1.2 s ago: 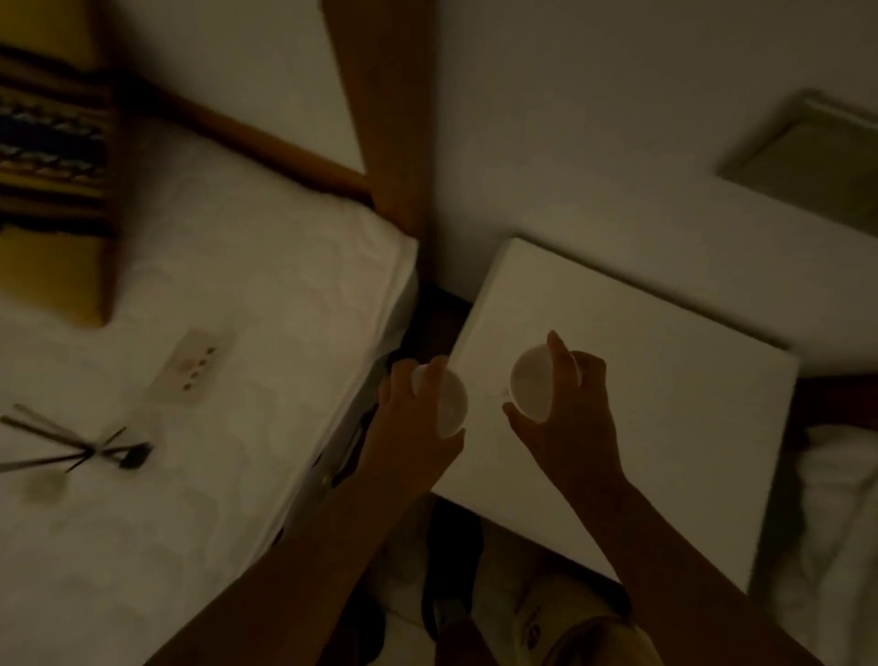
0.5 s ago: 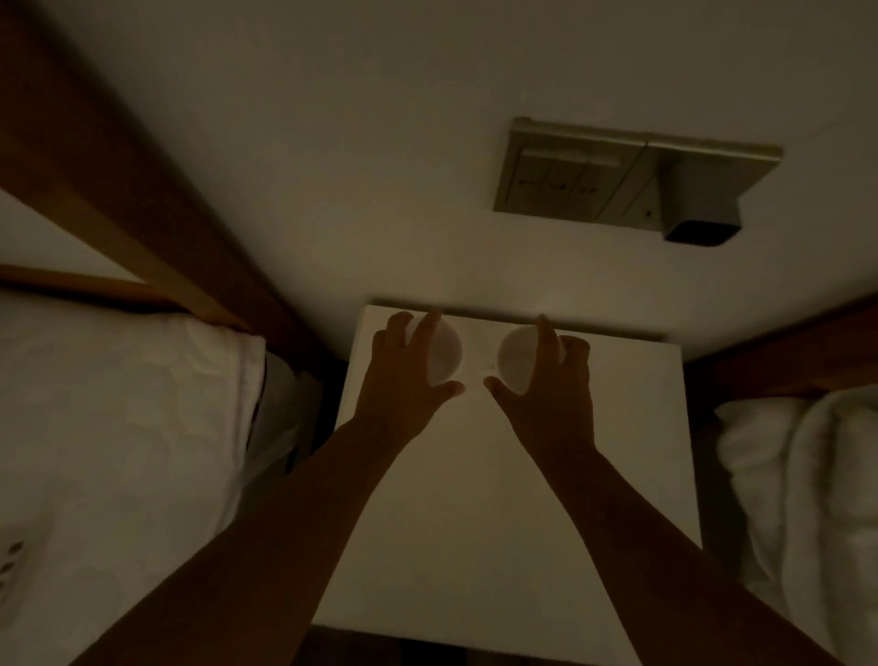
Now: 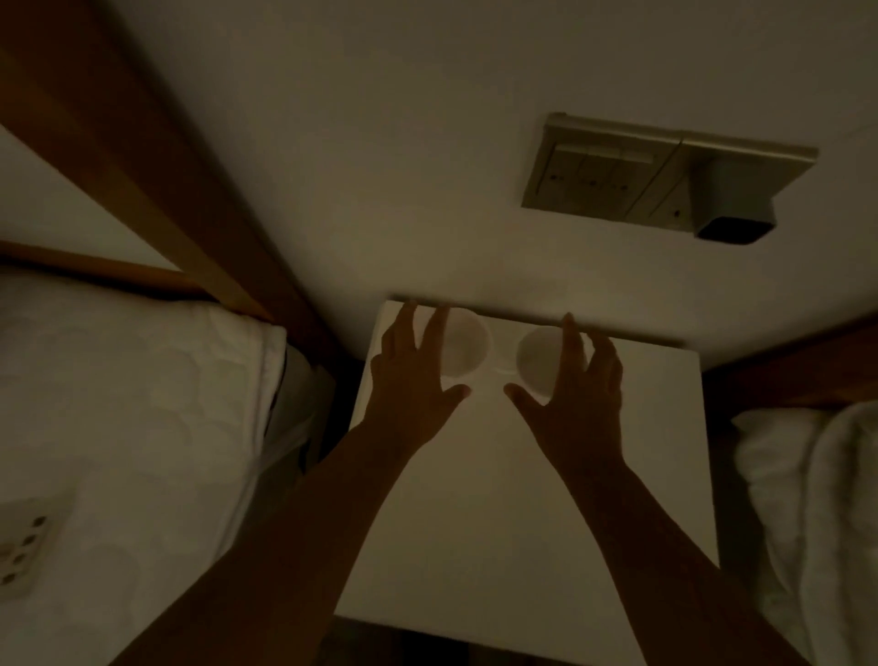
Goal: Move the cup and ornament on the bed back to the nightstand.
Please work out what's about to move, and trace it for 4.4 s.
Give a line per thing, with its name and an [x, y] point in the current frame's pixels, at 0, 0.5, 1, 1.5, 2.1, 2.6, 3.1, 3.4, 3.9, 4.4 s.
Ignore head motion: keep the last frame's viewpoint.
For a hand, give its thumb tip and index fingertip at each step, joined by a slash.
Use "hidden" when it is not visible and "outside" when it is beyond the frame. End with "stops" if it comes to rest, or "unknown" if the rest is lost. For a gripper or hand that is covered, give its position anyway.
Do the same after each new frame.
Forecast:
reed diffuser with white rose: outside outside outside outside outside outside [351, 492] [551, 467] [635, 402] [615, 376]
small clear sign card: [27, 545] [27, 545] [27, 545] [27, 545] [27, 560] [115, 522] [468, 485] [639, 474] [701, 409] [677, 385]
left hand: [472, 385]/[441, 302] [193, 567]/[138, 501] outside outside outside [31, 619]/outside [379, 528]/[359, 462] [566, 502]/[563, 442] [644, 428]/[634, 381] [619, 394]/[606, 349]
right hand: [507, 388]/[577, 316] [209, 571]/[252, 450] outside outside outside [78, 539]/[112, 503] [468, 493]/[479, 484] [655, 477]/[660, 468] [715, 415]/[722, 414] [689, 393]/[701, 391]

